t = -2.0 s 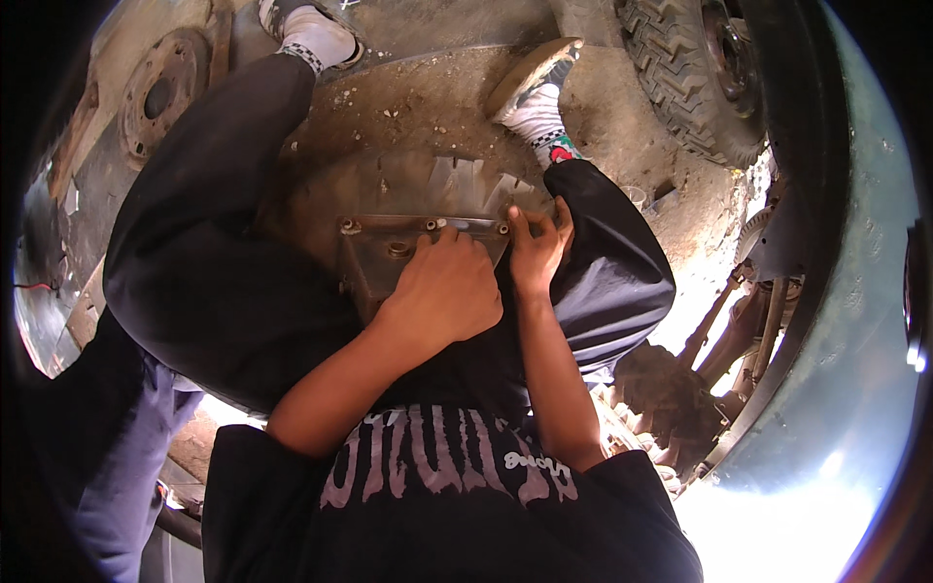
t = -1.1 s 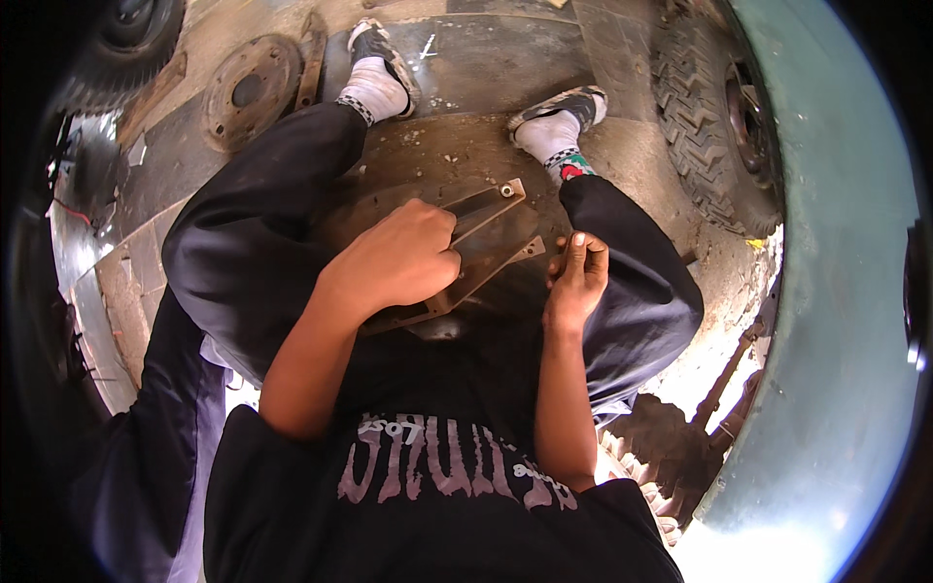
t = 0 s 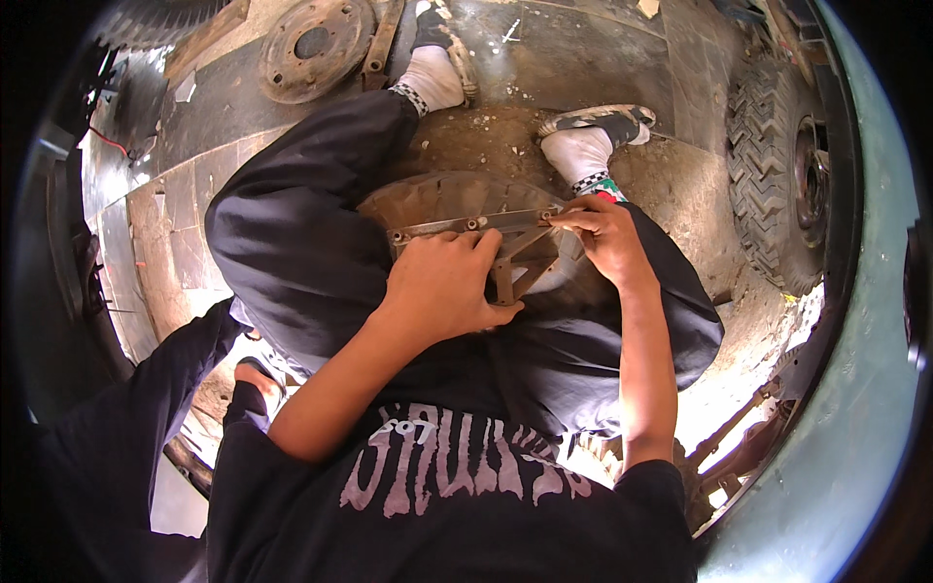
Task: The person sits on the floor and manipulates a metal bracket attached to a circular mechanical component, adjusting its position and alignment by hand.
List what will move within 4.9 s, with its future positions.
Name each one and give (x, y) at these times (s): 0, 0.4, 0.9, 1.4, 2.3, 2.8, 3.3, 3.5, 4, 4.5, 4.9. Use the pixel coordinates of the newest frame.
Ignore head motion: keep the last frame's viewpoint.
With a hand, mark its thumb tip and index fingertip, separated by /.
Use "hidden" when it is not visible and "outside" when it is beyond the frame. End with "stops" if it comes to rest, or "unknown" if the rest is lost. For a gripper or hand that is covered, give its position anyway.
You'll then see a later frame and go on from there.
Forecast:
rusty metal bracket: (488, 251) (488, 252) (489, 254) (489, 255) (481, 262) (497, 250) (415, 185) (437, 183) (399, 196) (354, 234) (372, 241)
thin flat metal scraper: (563, 219) (560, 221) (568, 225) (562, 224) (623, 210) (626, 187) (627, 176) (623, 174) (609, 171) (323, 170) (378, 166)
left hand: (514, 311)/(485, 247) (511, 310)/(485, 246) (507, 300)/(483, 244) (505, 302)/(479, 244) (444, 311)/(451, 237) (464, 278)/(482, 209) (455, 201)/(486, 183) (476, 196)/(517, 178) (438, 217)/(486, 179) (342, 260)/(343, 199) (346, 282)/(339, 221)
right hand: (573, 228)/(550, 218) (578, 229)/(551, 216) (590, 229)/(557, 212) (582, 234)/(549, 213) (618, 212)/(614, 190) (614, 170)/(616, 149) (617, 161)/(621, 139) (614, 162)/(619, 143) (614, 160)/(613, 141) (412, 140)/(410, 97) (415, 158)/(406, 139)

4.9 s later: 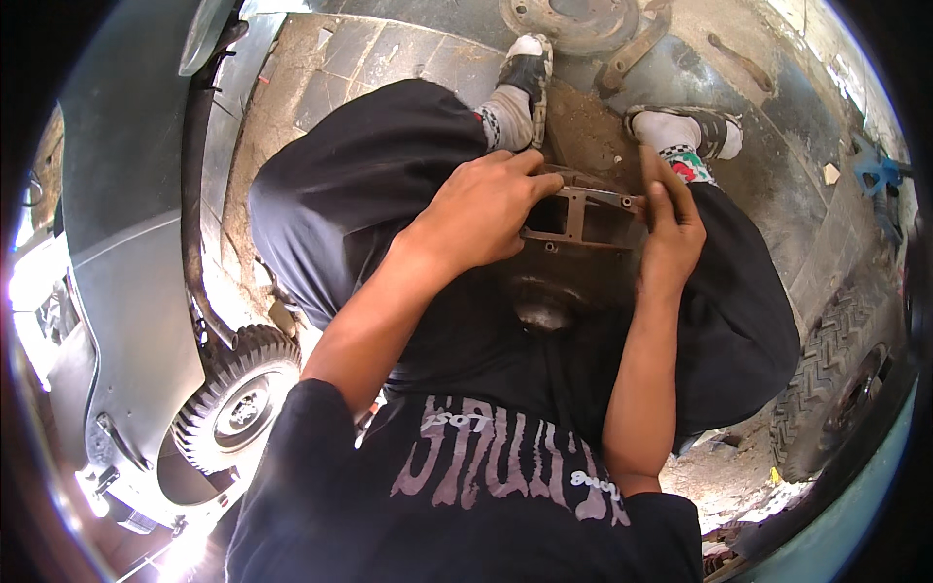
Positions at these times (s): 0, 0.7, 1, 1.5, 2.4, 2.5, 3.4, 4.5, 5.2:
rusty metal bracket: (569, 216) (548, 230) (526, 213) (526, 187) (521, 189) (501, 188) (442, 102) (479, 124) (466, 120)
thin flat metal scraper: (652, 172) (677, 249) (683, 242) (608, 219) (591, 222) (607, 228) (603, 252) stops
wooden-handled wire brush: hidden (538, 83) (538, 83) (538, 83) (538, 83) (538, 83) (543, 79) (545, 138) (549, 240)
left hand: (516, 232)/(553, 178) (540, 260)/(541, 204) (529, 242)/(506, 184) (541, 215)/(505, 170) (526, 213)/(500, 155) (509, 202)/(477, 146) (441, 93)/(405, 79) (477, 112)/(453, 101) (482, 143)/(478, 125)
right hand: (649, 179)/(646, 156) (686, 237)/(692, 213) (684, 238)/(690, 211) (621, 229)/(622, 204) (605, 237)/(601, 213) (614, 238)/(615, 217) (552, 117)/(569, 100) (585, 180)/(565, 138) (575, 274)/(581, 222)

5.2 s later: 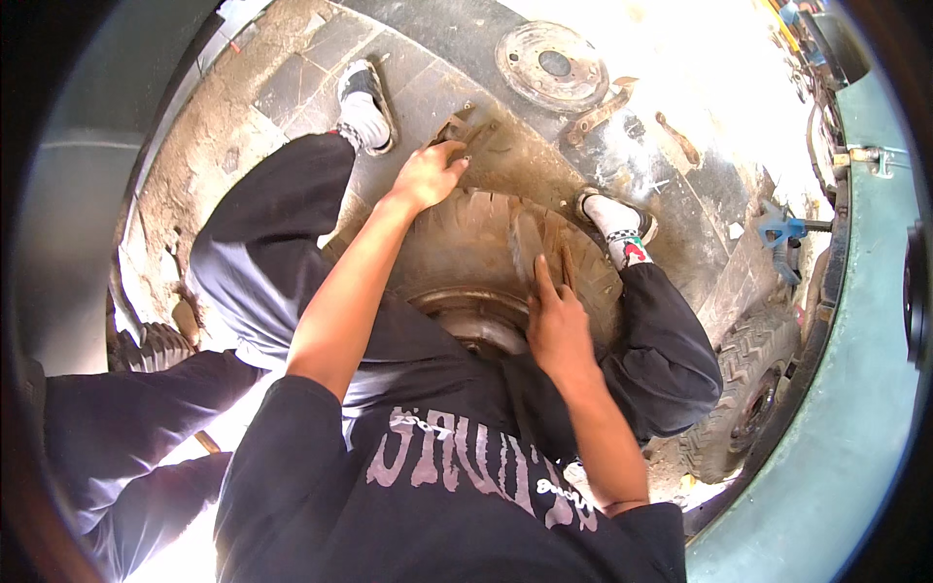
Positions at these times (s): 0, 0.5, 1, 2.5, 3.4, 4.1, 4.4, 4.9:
thin flat metal scraper: (567, 270) hidden hidden hidden (568, 285) (480, 177) (492, 173) (499, 177)
wooden-handled wire brush: (531, 255) (527, 224) (535, 215) (556, 198) (629, 281) (587, 213) (572, 225) (574, 227)
left hand: (463, 163)/(457, 146) (457, 155)/(456, 142) (454, 163)/(460, 150) (451, 164)/(450, 148) (559, 264)/(575, 259) (461, 177)/(462, 169) (484, 176)/(483, 167) (487, 183)/(485, 172)
right hand: (538, 291)/(549, 246) (540, 239)/(553, 212) (543, 232)/(555, 209) (552, 236)/(572, 203) (618, 300)/(636, 279) (577, 231)/(589, 212) (565, 242)/(578, 227) (568, 240)/(582, 220)

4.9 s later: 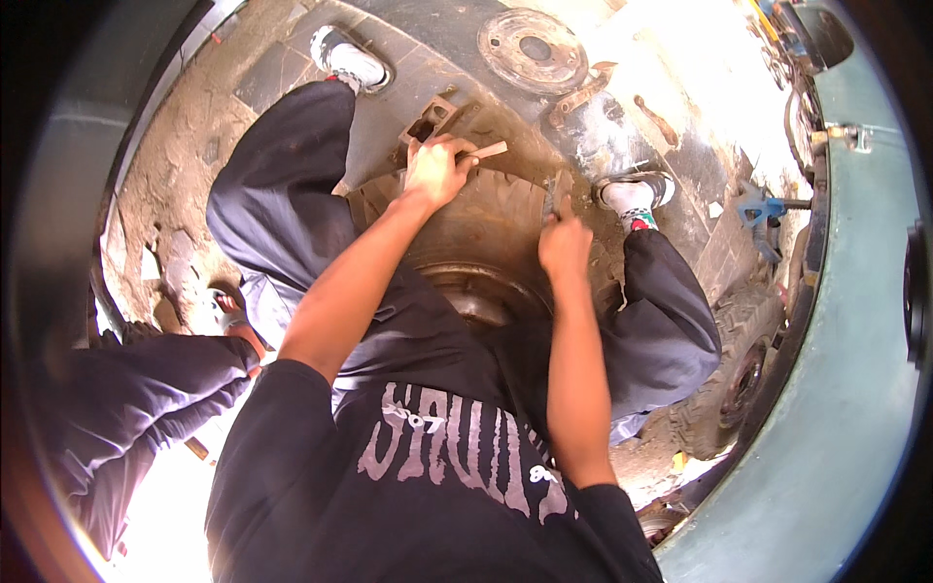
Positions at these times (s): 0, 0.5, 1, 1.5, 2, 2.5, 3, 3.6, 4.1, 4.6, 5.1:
thin flat metal scraper: (485, 153) (420, 129) (423, 130) (417, 120) (433, 121) (434, 121) (433, 127) (440, 135) (442, 136) (434, 136) (432, 139)
wooden-handled wire brush: (560, 201) (484, 191) (491, 200) (462, 200) (462, 200) (509, 192) (490, 161) (525, 194) (537, 152) (513, 274) (529, 208)
left hand: (471, 161)/(469, 152) (415, 141)/(410, 134) (417, 145)/(412, 138) (413, 136)/(406, 132) (427, 133)/(421, 128) (430, 132)/(424, 129) (431, 138)/(426, 133) (435, 147)/(430, 140) (436, 148)/(431, 140) (426, 150)/(422, 142) (424, 151)/(419, 144)
right hand: (552, 216)/(565, 197) (482, 228)/(487, 192) (489, 229)/(495, 195) (467, 236)/(465, 199) (465, 229)/(470, 192) (500, 227)/(510, 184) (495, 199)/(502, 163) (520, 236)/(533, 195) (536, 192)/(546, 156) (560, 288)/(521, 274) (554, 244)/(539, 213)

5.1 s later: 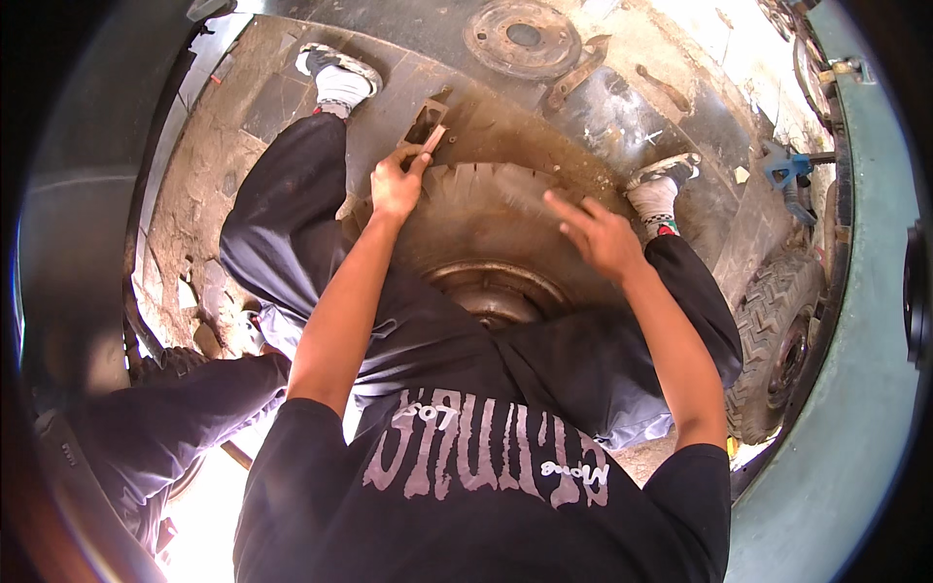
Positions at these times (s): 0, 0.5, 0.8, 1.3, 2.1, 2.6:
thin flat metal scraper: (432, 141) (449, 145) (455, 144) (459, 123) (462, 113) (451, 110)
wooden-handled wire brush: (536, 195) (548, 150) (535, 186) (523, 202) (519, 140) (523, 150)
left hand: (425, 155)/(421, 148) (440, 156)/(435, 148) (447, 157)/(443, 148) (455, 138)/(449, 131) (457, 128)/(453, 122) (447, 124)/(446, 122)
right hand: (568, 230)/(546, 200) (567, 187)/(557, 154) (560, 221)/(548, 189) (551, 229)/(541, 193) (530, 163)/(531, 131) (522, 172)/(535, 148)

